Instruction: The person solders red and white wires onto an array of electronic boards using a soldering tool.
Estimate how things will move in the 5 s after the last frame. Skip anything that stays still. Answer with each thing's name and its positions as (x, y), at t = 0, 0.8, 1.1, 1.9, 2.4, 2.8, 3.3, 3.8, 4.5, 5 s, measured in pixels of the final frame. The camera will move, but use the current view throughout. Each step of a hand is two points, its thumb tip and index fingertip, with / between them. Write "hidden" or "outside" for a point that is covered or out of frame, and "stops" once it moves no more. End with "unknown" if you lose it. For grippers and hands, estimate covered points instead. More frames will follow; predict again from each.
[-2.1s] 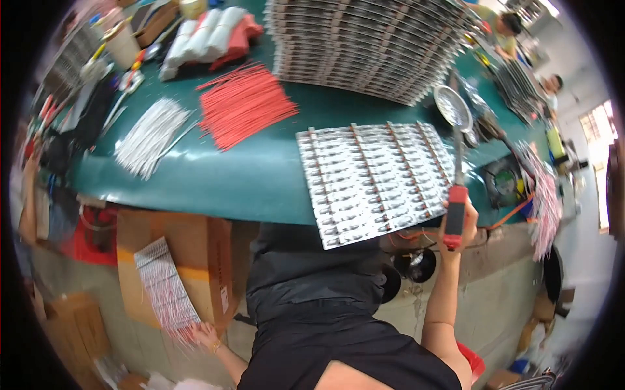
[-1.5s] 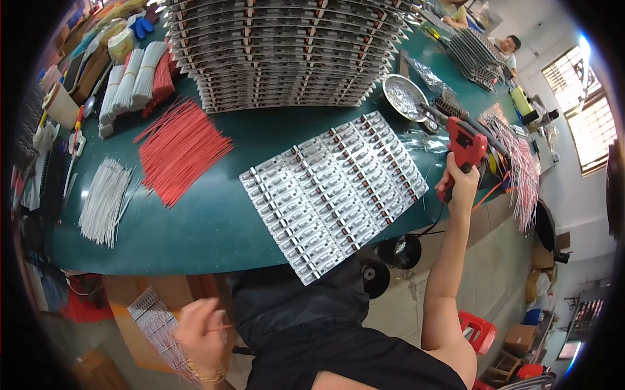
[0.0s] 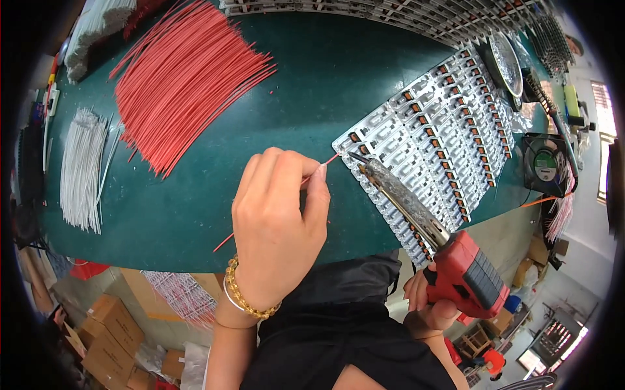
red soldering gun: (465, 273) (468, 274) (473, 281) (470, 285) (475, 275) (479, 277) (471, 287) (461, 280) (469, 292) (472, 296)
pair of red wires: (308, 178) (325, 164) (336, 164) (336, 163) (287, 203) stops
small bunch of red wires: hidden hidden hidden hidden hidden (239, 91) (312, 202) (315, 204) (329, 208) (314, 205)
left hand: (316, 174)/(310, 178) (315, 177)/(312, 174) (326, 180)/(327, 169) (333, 181)/(331, 176) (246, 129)/(246, 112) (229, 90)/(220, 96) (328, 193)/(325, 200) (328, 195)/(323, 204) (344, 203)/(341, 204) (328, 197)/(325, 196)
right hand: (450, 314)/(423, 279) (444, 315)/(426, 250) (457, 315)/(434, 256) (449, 290)/(428, 303) (456, 310)/(437, 252) (459, 304)/(446, 255) (457, 323)/(433, 262) (444, 310)/(419, 306) (454, 326)/(430, 266) (459, 330)/(436, 270)

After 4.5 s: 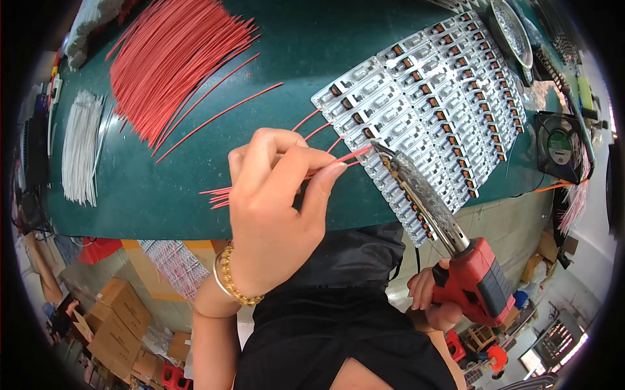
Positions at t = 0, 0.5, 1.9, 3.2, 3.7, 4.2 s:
red soldering gun: (475, 280) (477, 285) (465, 284) (468, 291) stops
small bunch of red wires: (312, 173) (297, 169) hidden (318, 189) (313, 195) (312, 195)
left hand: (331, 168)/(326, 167) (313, 161)/(308, 160) unknown
right hand: (454, 320)/(433, 248) (460, 325)/(439, 253) (431, 297)/(422, 305) (444, 306)/(431, 303) (439, 309)/(434, 293) (444, 319)/(429, 305)

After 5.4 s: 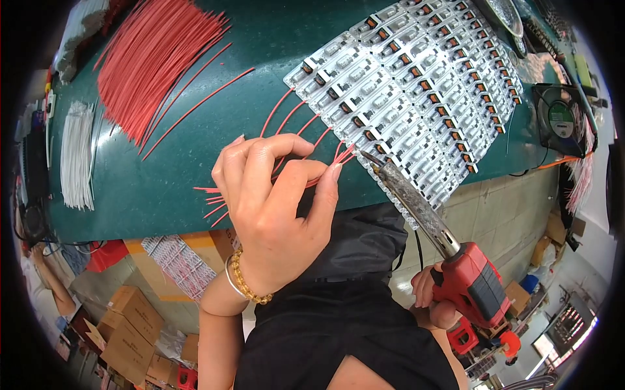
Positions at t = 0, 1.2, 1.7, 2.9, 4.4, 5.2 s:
red soldering gun: (472, 284) (471, 289) (468, 292) (470, 294) (462, 299) (488, 287)
small bunch of red wires: (312, 181) (332, 172) (307, 181) (302, 187) (332, 192) (297, 179)
left hand: (325, 171)/(315, 174) (334, 190)/(329, 193) (341, 195)/(337, 200) (340, 185)/(338, 188) (361, 200)/(364, 202) (271, 146)/(271, 127)
right hand: (450, 313)/(431, 296) (452, 315)/(441, 283) (436, 311)/(437, 290) (443, 319)/(427, 305) (445, 324)/(424, 306) (473, 314)/(465, 259)

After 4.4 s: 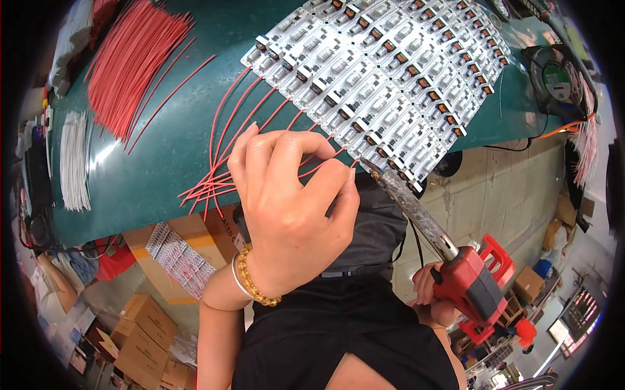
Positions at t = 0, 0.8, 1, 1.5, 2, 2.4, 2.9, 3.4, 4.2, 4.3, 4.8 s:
red soldering gun: (469, 286) (498, 270) (497, 263) (496, 266) (483, 299) (467, 294) (467, 295) (469, 300) (466, 298) (463, 297) (509, 284)
small bunch of red wires: (309, 171) (265, 157) stops
small bunch of red wires: hidden hidden (161, 48) (154, 55) (305, 200) (311, 206) (310, 207) (321, 212) (322, 209) (320, 215) (324, 205)
left hand: (337, 174)/(338, 175) (235, 125)/(229, 104) (162, 66)/(158, 54) (147, 67)/(144, 68) (323, 188)/(316, 189) (332, 191)/(324, 194) (333, 191)/(324, 196) (346, 197)/(337, 198) (343, 196)/(334, 198) (342, 197)/(333, 199) (345, 192)/(338, 193)
right hand: (450, 315)/(428, 296) (482, 302)/(470, 239) (485, 292)/(475, 230) (478, 292)/(468, 236) (465, 332)/(457, 259) (434, 307)/(427, 304) (447, 319)/(428, 302) (449, 322)/(434, 292) (432, 324)/(433, 282) (430, 326)/(430, 285) (488, 307)/(481, 250)

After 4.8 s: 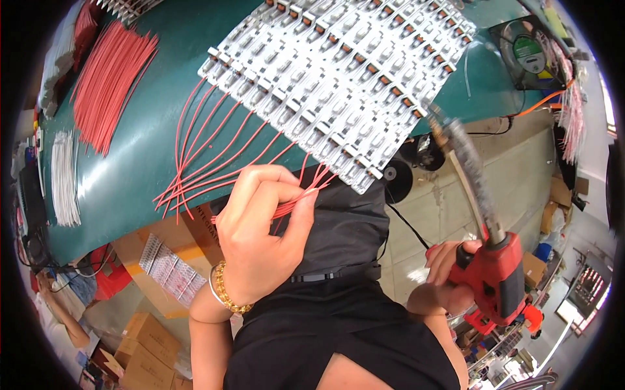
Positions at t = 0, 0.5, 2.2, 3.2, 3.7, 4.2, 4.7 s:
red soldering gun: (494, 273) (543, 54) (460, 282) (465, 280) (479, 282) (513, 218) (469, 99)
small bunch of red wires: (286, 208) (188, 199) hidden (311, 224) (311, 224) (177, 77) (220, 62)
left hand: (307, 193)/(298, 195) (181, 205)/(183, 204) unknown
right hand: (473, 300)/(461, 240) (528, 57)/(511, 48) (434, 313)/(426, 285) (449, 300)/(437, 278) (464, 310)/(443, 280) (488, 263)/(462, 177) (475, 140)/(421, 109)

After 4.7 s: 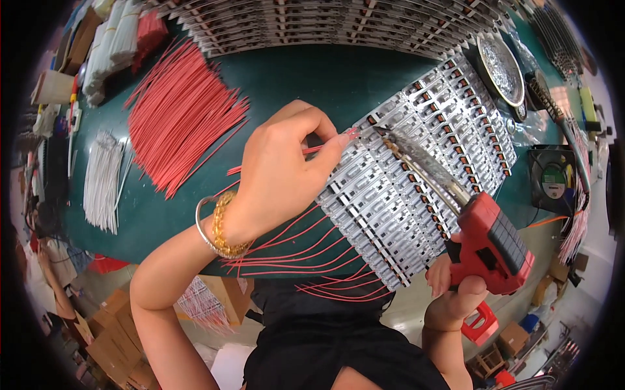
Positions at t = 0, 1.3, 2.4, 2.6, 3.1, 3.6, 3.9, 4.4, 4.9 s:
red soldering gun: (490, 244) (496, 258) (486, 257) (487, 259) (488, 271) (480, 266) (486, 270) (484, 275) (476, 278)
small bunch of red wires: (312, 149) (323, 157) (334, 158) (335, 158) (368, 166) (367, 163) (370, 162) (371, 164) (377, 172)
left hand: (336, 141)/(327, 141) (345, 154)/(341, 146) (344, 154)/(337, 152) (346, 154)/(338, 151) (359, 168)/(350, 171) (353, 164)/(351, 169) (359, 168)/(350, 172) (357, 165)/(357, 164) (363, 173)/(361, 173)
right hand: (480, 286)/(455, 230) (484, 298)/(456, 241) (473, 294)/(448, 245) (477, 296)/(448, 244) (475, 308)/(447, 255) (462, 301)/(441, 263) (469, 306)/(447, 255) (471, 310)/(447, 256) (456, 309)/(434, 271)

